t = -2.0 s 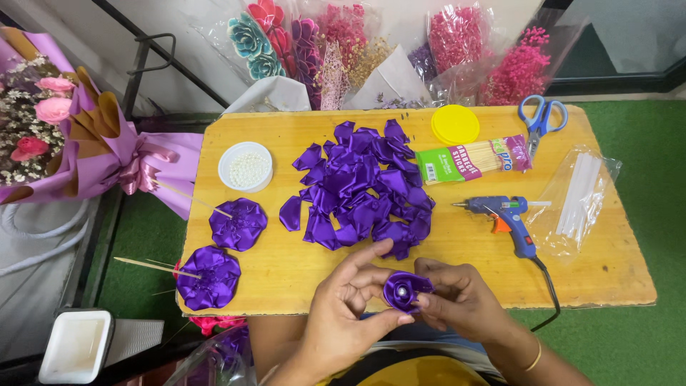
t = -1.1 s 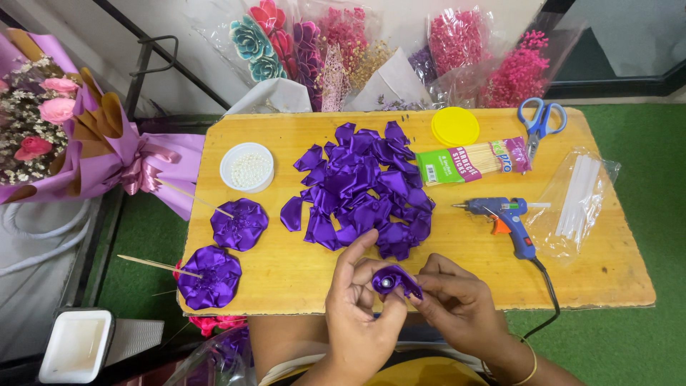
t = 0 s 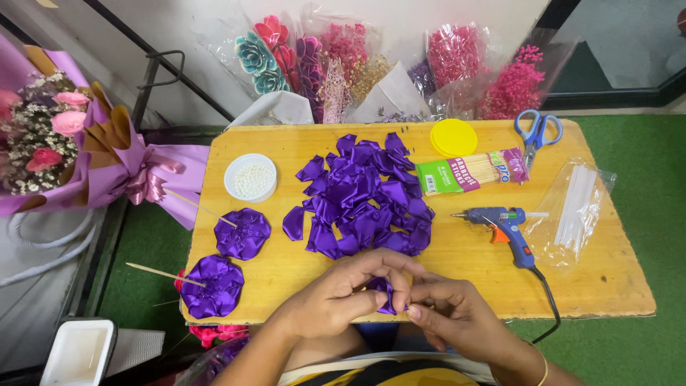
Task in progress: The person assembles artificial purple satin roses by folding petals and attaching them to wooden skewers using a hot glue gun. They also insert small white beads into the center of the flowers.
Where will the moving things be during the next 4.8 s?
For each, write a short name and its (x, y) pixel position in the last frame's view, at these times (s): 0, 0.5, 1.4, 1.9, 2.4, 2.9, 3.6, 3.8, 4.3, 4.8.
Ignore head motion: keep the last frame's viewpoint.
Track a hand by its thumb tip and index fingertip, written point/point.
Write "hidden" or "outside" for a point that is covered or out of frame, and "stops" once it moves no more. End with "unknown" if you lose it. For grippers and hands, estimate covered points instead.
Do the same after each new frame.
purple satin rose on a wooden skewer: (383, 295) (393, 283) (397, 345) (385, 277) stops
purple satin petal: hidden hidden hidden hidden hidden hidden hidden (352, 193) (370, 238) (321, 234)
left hand: (389, 298)/(419, 272) (405, 295)/(398, 236) (354, 332)/(380, 323) (317, 333)/(323, 331) (262, 344)/(264, 337) (342, 301)/(348, 293) (333, 318)/(340, 316) (337, 316)/(343, 309) (367, 262)/(358, 249) (328, 232)/(325, 221)
right hand: (409, 311)/(395, 307) (416, 302)/(404, 290) (411, 335)/(400, 328) (405, 283)/(402, 278) (417, 252)/(415, 231) (409, 247)/(415, 220) (371, 196)/(347, 182) (362, 197)/(352, 194) (390, 258)/(386, 253) (425, 231)/(422, 213)

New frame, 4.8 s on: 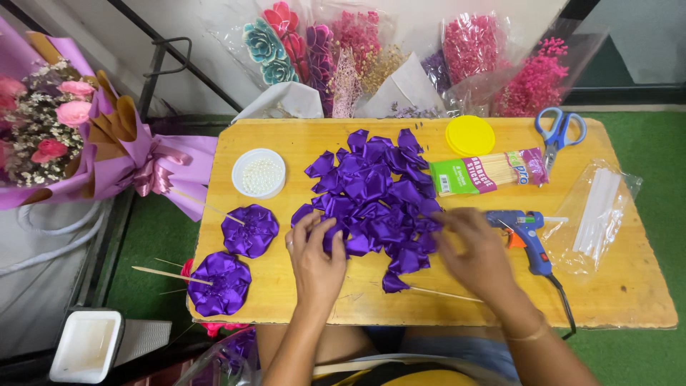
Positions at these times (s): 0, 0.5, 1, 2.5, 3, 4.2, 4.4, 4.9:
purple satin rose on a wooden skewer: (394, 283) (394, 283) (394, 283) (394, 283) (394, 283) (430, 281) (438, 288) (421, 302)
blue hot glue gun: (523, 227) (517, 230) (520, 231) (491, 233) (497, 217) (514, 242) stops
purple satin petal: hidden (346, 181) (374, 226) (397, 261) (379, 265) (381, 285) (399, 287) (404, 301)
left hand: (339, 232)/(336, 220) (343, 197)/(347, 171) (365, 242)/(367, 225) (385, 275)/(390, 258) (371, 278)/(367, 260) (376, 301)/(375, 273) (394, 307)/(398, 274) (406, 320)/(409, 281)
right hand: (439, 234)/(437, 216) (517, 253)/(537, 240) (503, 266)/(528, 241) (488, 252)/(513, 267) (492, 245)/(516, 224) (442, 300)/(437, 298) (445, 308)/(437, 307) (433, 313)/(423, 312)

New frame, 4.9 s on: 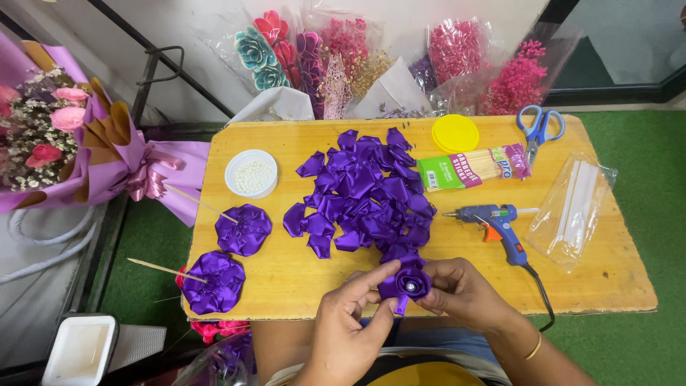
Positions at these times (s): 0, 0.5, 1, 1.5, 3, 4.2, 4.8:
purple satin rose on a wooden skewer: (412, 284) (409, 284) (410, 289) (406, 292) (398, 287) (373, 283) (370, 282)
purple satin petal: (394, 282) (394, 288) (394, 296) (391, 298) hidden hidden hidden
left hand: (397, 300)/(399, 263) (399, 306)/(397, 255) (404, 312)/(390, 252) (403, 317)/(392, 255) (413, 298)/(370, 246) (379, 288)/(376, 249) (374, 290)/(362, 240)
right hand: (424, 295)/(414, 296) (420, 294)/(420, 301) (417, 296)/(405, 300) (416, 295)/(409, 300) (415, 292)/(406, 290) (412, 288)/(391, 280) (407, 288)/(393, 275)

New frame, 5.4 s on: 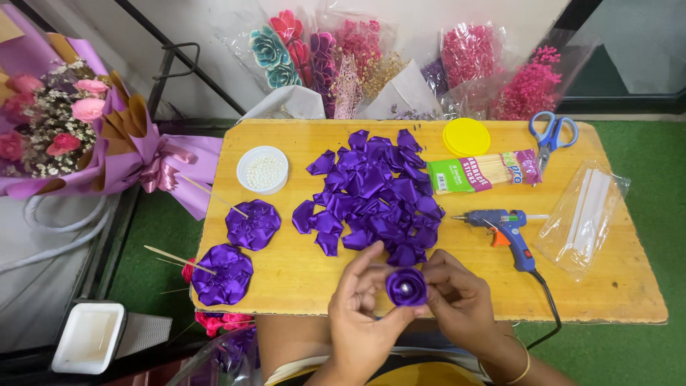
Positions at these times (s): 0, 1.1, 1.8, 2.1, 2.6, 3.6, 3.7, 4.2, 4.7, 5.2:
purple satin rose on a wooden skewer: (405, 287) (401, 269) (395, 273) (395, 273) (395, 273) (395, 273) (395, 273) (395, 273) (393, 272) (437, 261)
blue hot glue gun: (506, 226) (506, 226) (503, 224) (514, 216) (471, 248) (483, 230) (484, 229) (503, 217) (502, 228) (502, 228)
purple satin petal: hidden hidden (334, 183) (347, 210) (387, 242) (389, 256) (389, 257) (375, 252) (357, 257) (369, 275)
left hand: (426, 306)/(380, 245) (294, 242)/(298, 239) (323, 199)/(319, 172) (336, 229)/(342, 202) (378, 257)/(384, 229) (382, 272)/(386, 244) (383, 274)/(385, 245) (364, 259)/(361, 239) (351, 271)/(342, 244) (361, 284)/(363, 261)
right hand: (420, 290)/(415, 287) (424, 278)/(418, 274) (501, 252)/(522, 238) (519, 244)/(534, 229) (464, 267)/(485, 256) (481, 253)/(500, 260) (481, 252)/(503, 264) (490, 239)/(510, 239) (422, 278)/(418, 266) (449, 278)/(444, 270)

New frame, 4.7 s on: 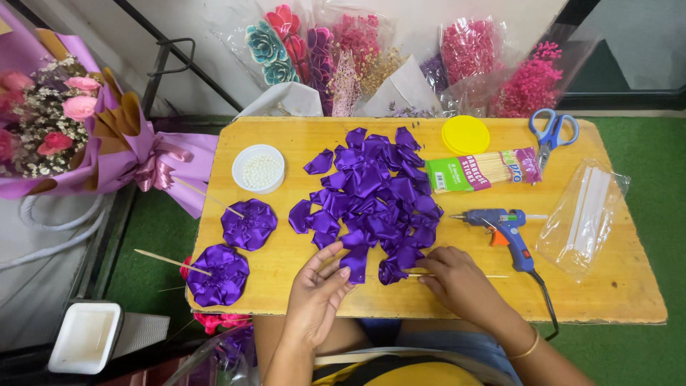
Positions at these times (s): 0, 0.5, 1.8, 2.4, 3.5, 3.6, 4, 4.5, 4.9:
purple satin rose on a wooden skewer: (391, 272) (436, 263) (426, 283) (419, 285) (418, 286) (417, 285) (415, 286) (415, 291) (412, 295)
purple satin petal: (355, 257) (366, 276) (403, 287) (401, 289) (402, 296) (400, 294) hidden hidden hidden
left hand: (349, 271)/(340, 244) (359, 286)/(361, 262) (398, 297)/(405, 262) (405, 304)/(400, 251) (390, 314)/(393, 248) (387, 304)/(391, 247) (409, 307)/(398, 243) (412, 310)/(400, 248) (416, 323)/(395, 249)
right hand: (421, 278)/(417, 266) (448, 280)/(443, 272) (432, 295)/(431, 299) (427, 299)/(415, 292) (426, 303)/(416, 296) (425, 304)/(419, 296) (426, 302)/(417, 296) (423, 306)/(421, 308) (425, 307)/(423, 310)

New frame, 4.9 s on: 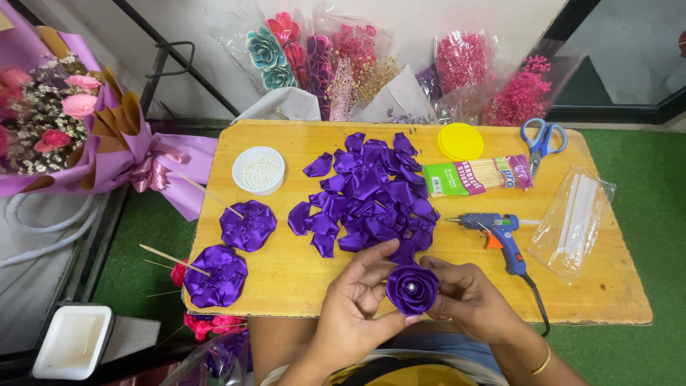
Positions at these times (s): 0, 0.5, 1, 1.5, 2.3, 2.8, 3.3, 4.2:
purple satin rose on a wooden skewer: (412, 289) (405, 289) (394, 278) (399, 274) (420, 272) (396, 275) (406, 269) (406, 269)
left hand: (417, 315)/(396, 244) (418, 302)/(394, 247) (416, 303)/(392, 243) (418, 303)/(379, 233) (388, 300)/(338, 235) (297, 227)/(290, 208) (348, 224)/(331, 205) (378, 246)/(381, 232)
right hand: (424, 302)/(421, 305) (421, 300)/(404, 285) (418, 295)/(405, 281) (416, 290)/(406, 274) (435, 283)/(426, 267) (419, 283)/(414, 276) (494, 250)/(502, 244) (495, 261)/(499, 252)

